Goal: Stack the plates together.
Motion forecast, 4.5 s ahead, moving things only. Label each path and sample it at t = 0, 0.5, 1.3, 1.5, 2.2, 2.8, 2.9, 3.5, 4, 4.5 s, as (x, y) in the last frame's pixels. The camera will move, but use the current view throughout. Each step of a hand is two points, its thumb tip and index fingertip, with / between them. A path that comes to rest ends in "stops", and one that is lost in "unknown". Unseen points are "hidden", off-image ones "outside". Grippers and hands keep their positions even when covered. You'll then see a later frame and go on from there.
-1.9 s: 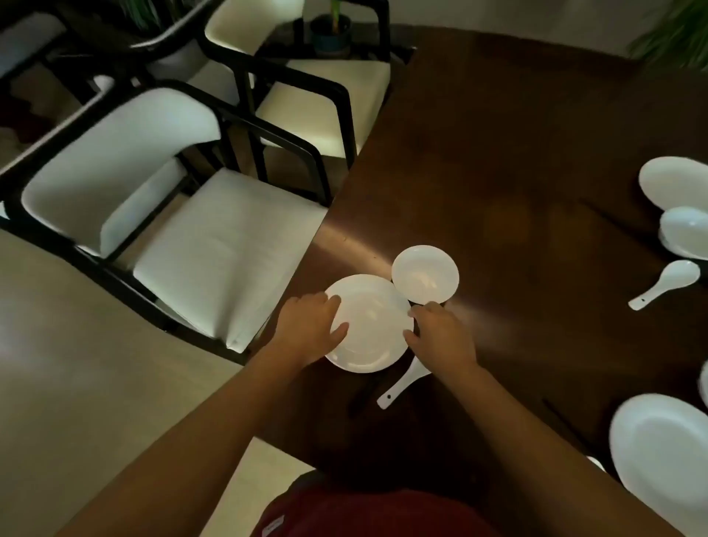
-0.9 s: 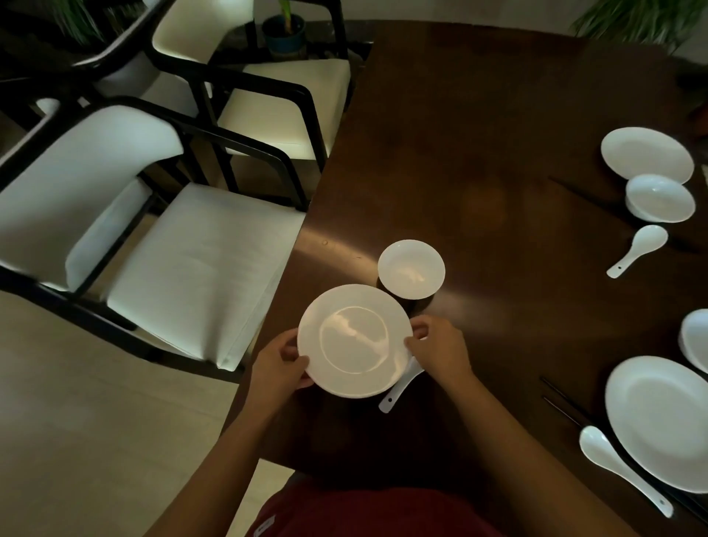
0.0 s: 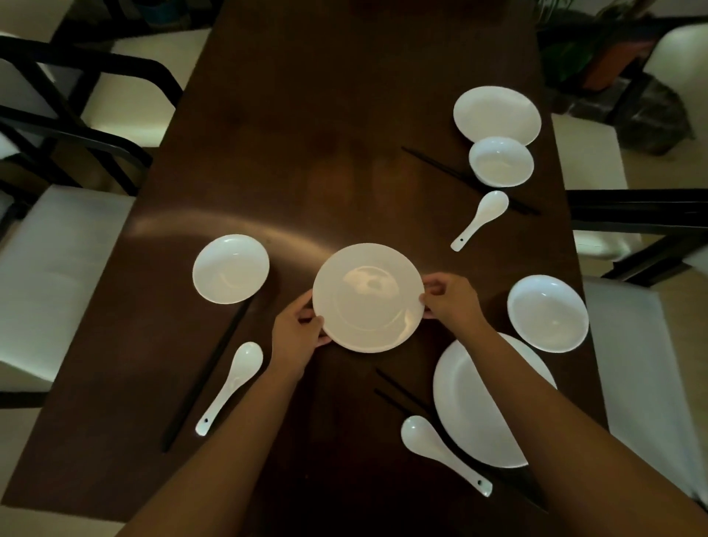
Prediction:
white round plate: (492, 400) (492, 400) (488, 393) (493, 398) (391, 292) (366, 289) (366, 289) (380, 290) hidden hidden
left hand: (324, 313)/(320, 286) (324, 309)/(315, 285) (332, 322)/(318, 291) (333, 325)/(317, 292) (321, 303)/(319, 301) (331, 316)/(318, 300) (331, 316)/(318, 299) (371, 262)/(362, 238) (470, 102)/(475, 76) (467, 117)/(459, 103)
right hand: (422, 296)/(415, 283) (443, 300)/(442, 286) (539, 411)/(554, 383) (551, 412)/(554, 392) (434, 297)/(441, 280) (412, 297)/(418, 279) (412, 297)/(418, 278) (452, 256)/(456, 232) (528, 118)/(535, 92) (527, 136)/(534, 127)

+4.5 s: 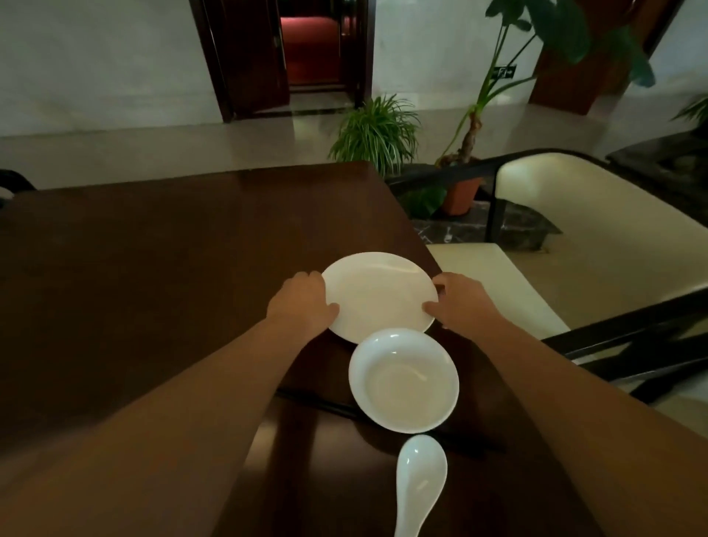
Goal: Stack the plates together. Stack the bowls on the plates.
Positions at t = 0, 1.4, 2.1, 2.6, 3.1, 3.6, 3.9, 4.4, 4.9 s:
white round plate: (379, 297) outside outside outside outside stops
right hand: (424, 304)/(428, 289) outside outside outside outside outside outside outside outside

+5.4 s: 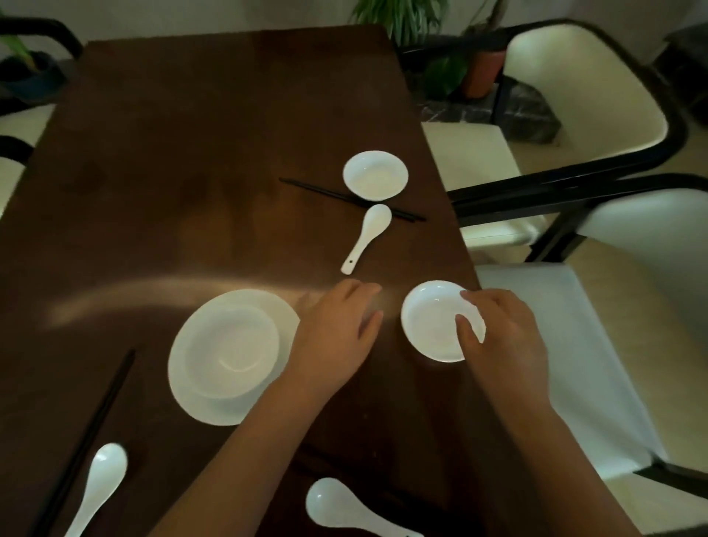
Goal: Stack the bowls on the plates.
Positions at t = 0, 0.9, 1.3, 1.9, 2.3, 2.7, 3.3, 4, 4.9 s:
small white bowl: (442, 321) (379, 297) (231, 328) (232, 349) (232, 352) (232, 352) (232, 352) (232, 352) hidden
small white bowl: (375, 175) (375, 175) (375, 175) (375, 175) (375, 175) (375, 175) (375, 180) (307, 193) (233, 343)
left hand: (378, 307)/(378, 279) (340, 311)/(335, 273) (188, 345)/(185, 306) (194, 361)/(189, 331) (189, 348)/(180, 322) (293, 220)/(294, 191) (356, 180)/(352, 166) (279, 205)/(269, 172) (209, 373)/(177, 339)
right hand: (463, 322)/(466, 299) (406, 301)/(402, 267) (271, 316)/(265, 288) (266, 332)/(265, 301) (264, 324)/(268, 297) (345, 222)/(341, 199) (397, 178)/(399, 160) (340, 192)/(342, 158) (264, 336)/(265, 304)

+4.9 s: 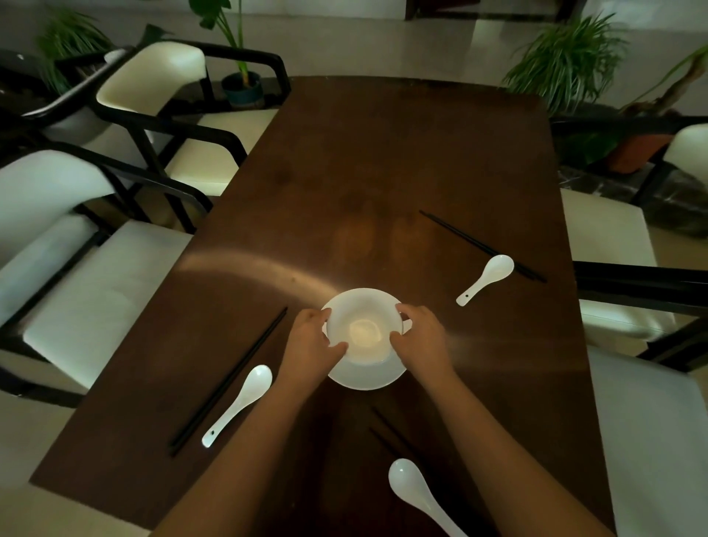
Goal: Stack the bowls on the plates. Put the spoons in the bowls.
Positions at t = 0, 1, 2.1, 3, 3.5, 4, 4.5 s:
white ceramic soup spoon: (241, 402) (241, 402) (281, 427) (304, 464) (401, 355) (420, 284) (401, 278)
white ceramic soup spoon: (423, 496) (423, 496) (333, 461) (327, 446) (406, 352) (421, 285) (402, 279)
white ceramic soup spoon: (487, 278) (487, 278) (487, 278) (487, 278) (487, 278) (486, 279) (499, 257)
left hand: (346, 341)/(329, 309) (266, 420)/(267, 389) (266, 436)/(279, 438) (286, 449)/(306, 466) (366, 359)/(377, 361) (387, 298)/(398, 299) (368, 294)/(380, 295)
right hand: (391, 330)/(396, 306) (417, 476)/(424, 444) (332, 464)/(334, 462) (366, 422)/(375, 408) (434, 342)/(436, 336) (502, 263)/(513, 244) (533, 249)/(531, 245)

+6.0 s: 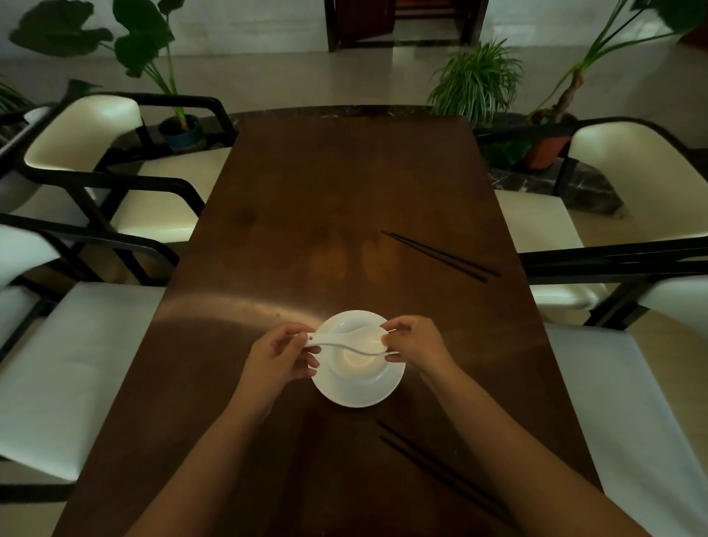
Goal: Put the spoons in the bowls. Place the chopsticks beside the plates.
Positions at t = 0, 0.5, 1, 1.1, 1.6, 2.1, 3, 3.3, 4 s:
white ceramic soup spoon: (350, 339) (337, 339) (336, 343) (339, 346) (333, 350) stops
pair of black chopsticks: (235, 421) (235, 421) (235, 421) (235, 421) (235, 421) (249, 410) (246, 436) (307, 444) (363, 426)
pair of black chopsticks: (448, 474) (448, 474) (448, 474) (448, 474) (448, 474) (451, 480) (404, 490) (338, 427) (370, 419)
left hand: (304, 334)/(314, 330) (297, 337)/(305, 338) (298, 340)/(304, 341) (298, 341)/(304, 342) (267, 400)/(258, 377) (235, 438)/(232, 425) (244, 449)/(243, 443) (304, 455)/(314, 442) (366, 433)/(387, 431)
right hand: (386, 339)/(380, 330) (374, 333)/(364, 322) (368, 344)/(363, 329) (375, 345)/(373, 332) (426, 456)/(434, 423) (454, 482)/(454, 466) (394, 479)/(391, 475) (329, 432)/(330, 425) (353, 405)/(355, 392)

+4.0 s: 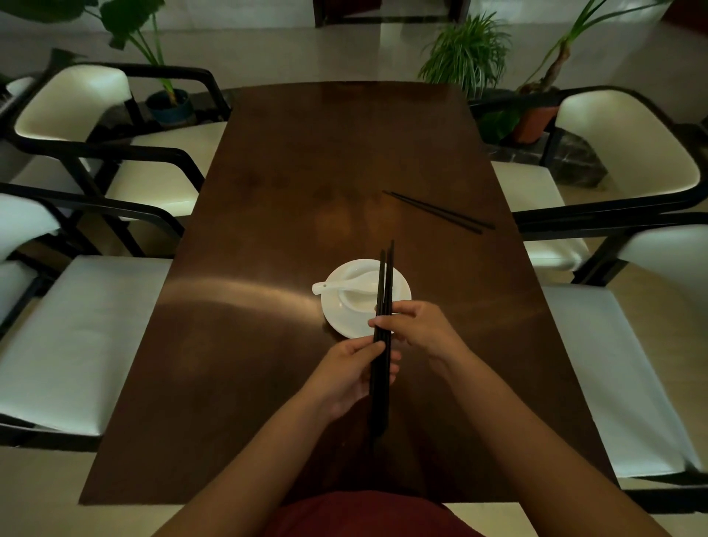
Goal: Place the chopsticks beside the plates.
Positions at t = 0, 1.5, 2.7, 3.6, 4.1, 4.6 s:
pair of black chopsticks: (378, 345) (387, 239) (406, 263) (399, 262) (392, 334) (385, 319)
pair of black chopsticks: (387, 332) (391, 237) (409, 263) (401, 262) (393, 334) (385, 319)
pair of black chopsticks: (439, 211) (413, 220) (412, 257) (402, 259) (394, 332) (386, 317)
left hand: (384, 343)/(402, 342) (394, 235)/(403, 231) (397, 266)/(419, 278) (345, 298)/(375, 303) (335, 359)/(345, 368) (323, 335)/(333, 337)
right hand: (372, 319)/(373, 311) (424, 248)/(426, 247) (416, 210)/(408, 219) (404, 227)/(392, 240) (434, 291)/(431, 295) (423, 291)/(423, 293)

